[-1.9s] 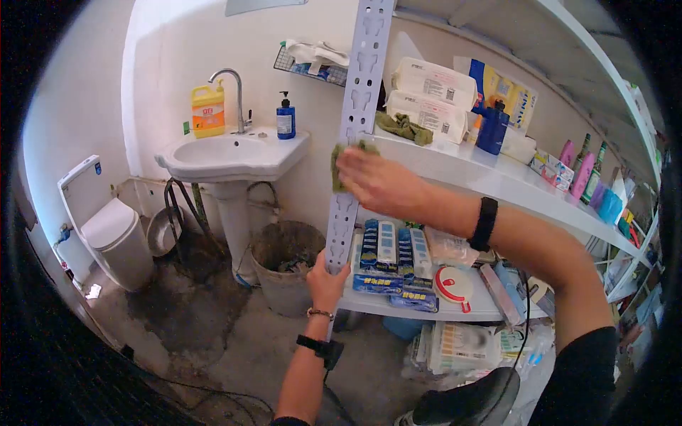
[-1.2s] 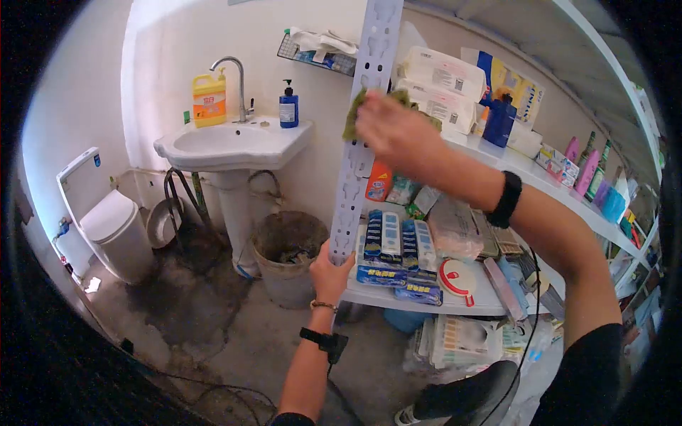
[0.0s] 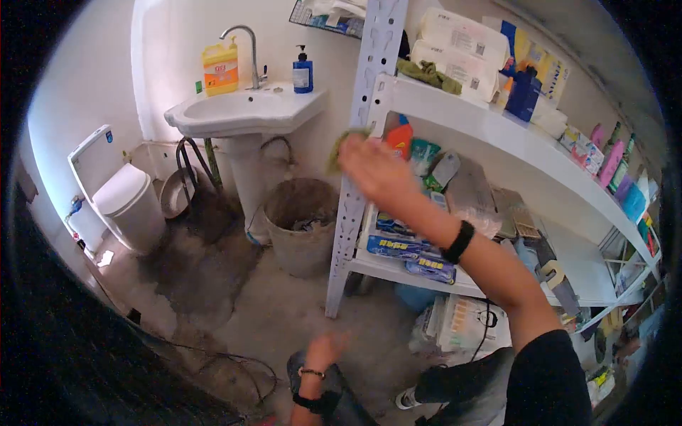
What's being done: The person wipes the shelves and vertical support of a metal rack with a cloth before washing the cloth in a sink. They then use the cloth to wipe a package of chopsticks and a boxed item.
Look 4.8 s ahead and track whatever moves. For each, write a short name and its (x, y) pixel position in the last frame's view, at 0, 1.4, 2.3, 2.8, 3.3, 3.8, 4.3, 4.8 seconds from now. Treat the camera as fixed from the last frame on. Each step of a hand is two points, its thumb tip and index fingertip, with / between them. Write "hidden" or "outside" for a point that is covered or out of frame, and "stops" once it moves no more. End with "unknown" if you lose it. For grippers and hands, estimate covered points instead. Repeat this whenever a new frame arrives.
green cleaning cloth: (344, 148) (381, 297) (316, 135) outside (205, 45) (218, 62) (222, 50) (224, 66)
left hand: (348, 343)/(331, 332) (351, 369)/(335, 368) (238, 149)/(308, 141) outside (192, 44)/(207, 46) (212, 60)/(219, 64) (208, 48)/(219, 52) (211, 64)/(222, 69)
right hand: (355, 191)/(343, 173) (395, 284)/(376, 279) (347, 100)/(328, 127) (265, 18)/(268, 43) (226, 32)/(233, 42) (263, 58)/(268, 58) (265, 74)/(267, 76) (216, 63)/(214, 74)

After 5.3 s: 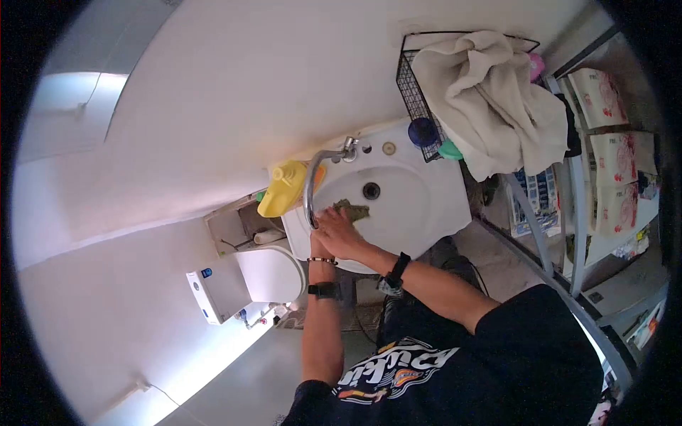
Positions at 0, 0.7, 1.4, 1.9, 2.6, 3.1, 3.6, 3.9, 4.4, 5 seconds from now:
green cleaning cloth: (351, 211) (349, 223) (348, 234) (327, 230) (344, 219) (329, 217) (330, 213) (330, 210) (324, 212) (343, 219)
left hand: (324, 219)/(333, 209) (332, 223)/(342, 215) (342, 218)/(347, 224) (302, 231)/(302, 226) (314, 224)/(324, 217) (324, 223)/(332, 217) (330, 211)/(345, 209) (320, 216)/(338, 214) (324, 230)/(328, 214) (319, 214)/(334, 205)
right hand: (317, 226)/(323, 208) (328, 212)/(331, 215) (341, 218)/(343, 221) (353, 222)/(354, 213) (321, 231)/(323, 221) (326, 218)/(331, 223) (341, 211)/(345, 212) (334, 216)/(337, 213) (334, 226)/(340, 222) (324, 208)/(323, 204)

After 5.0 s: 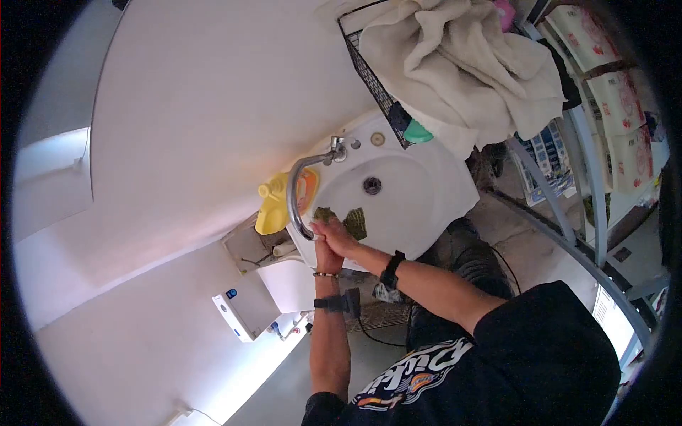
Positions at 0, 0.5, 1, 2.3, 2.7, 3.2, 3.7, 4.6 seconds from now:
green cleaning cloth: (343, 222) (325, 222) (351, 225) hidden hidden hidden hidden (334, 222)
left hand: (316, 222)/(331, 209) (314, 229)/(316, 222) (332, 234)/(336, 231) (317, 226)/(333, 219) (329, 226)/(349, 215) (329, 218)/(344, 216) (320, 220)/(335, 211) (308, 224)/(329, 214)
right hand: (321, 214)/(322, 209) (324, 207)/(332, 206) (329, 217)/(338, 218) (330, 225)/(331, 224) (331, 222)/(342, 222) (331, 221)/(346, 208) (327, 228)/(329, 219) (325, 231)/(326, 216)

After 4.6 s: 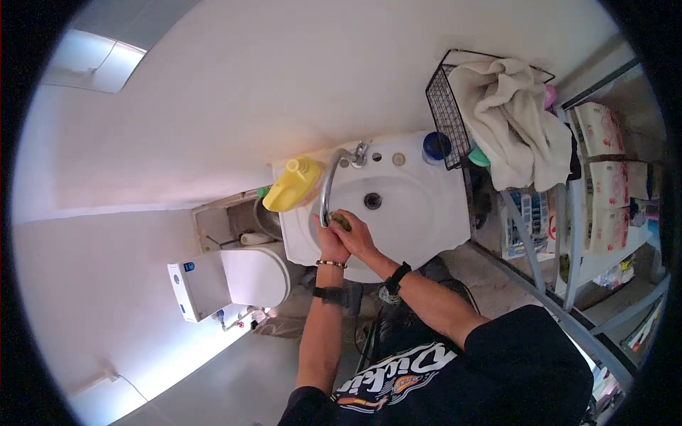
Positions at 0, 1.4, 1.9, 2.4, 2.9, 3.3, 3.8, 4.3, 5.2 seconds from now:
green cleaning cloth: (340, 220) hidden hidden hidden (381, 232) (420, 273) (462, 283) hidden hidden
left hand: (313, 215)/(336, 211) (341, 215)/(353, 208) (357, 197)/(362, 209) (356, 211)/(354, 218) (331, 223)/(367, 226) (426, 256)/(435, 259) (472, 282)/(472, 279) (451, 261)/(446, 260) (564, 304)/(562, 301)
right hand: (331, 226)/(334, 212) (345, 218)/(353, 198) (397, 211)/(403, 200) (400, 199)/(393, 191) (384, 220)/(388, 214) (436, 259)/(429, 251) (527, 334)/(530, 324) (575, 353)/(580, 350) (620, 334)/(621, 330)

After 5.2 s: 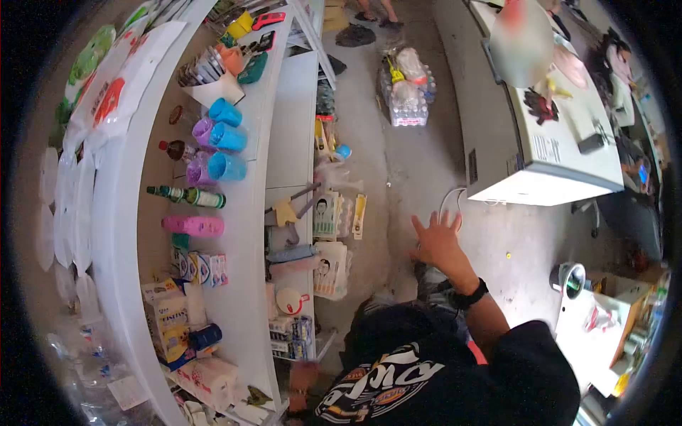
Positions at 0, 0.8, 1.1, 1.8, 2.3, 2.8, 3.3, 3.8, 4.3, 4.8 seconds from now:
green cleaning cloth: hidden (368, 57) (356, 36) (335, 29) (335, 45) (311, 97) (303, 107) (297, 142) (288, 80) (300, 140)
left hand: (318, 367)/(316, 368) (364, 66)/(360, 60) (355, 45)/(349, 42) (341, 39)/(335, 38) (338, 59)/(332, 61) (298, 107)/(293, 111) (359, 127)/(359, 127) (351, 131)/(351, 131) (361, 130)/(363, 132) (359, 125)/(361, 124)
right hand: (409, 236)/(412, 216) (378, 43)/(374, 41) (358, 29)/(354, 27) (335, 18)/(332, 18) (337, 31)/(332, 33) (309, 83)/(305, 84) (304, 119)/(291, 113) (294, 148)/(285, 145) (286, 86)/(282, 83) (304, 145)/(293, 149)

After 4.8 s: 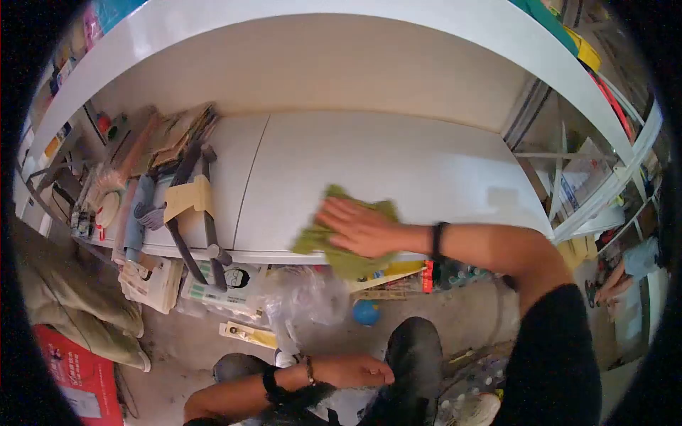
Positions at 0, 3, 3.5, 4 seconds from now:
green cleaning cloth: (347, 230) hidden (337, 206) (444, 230)

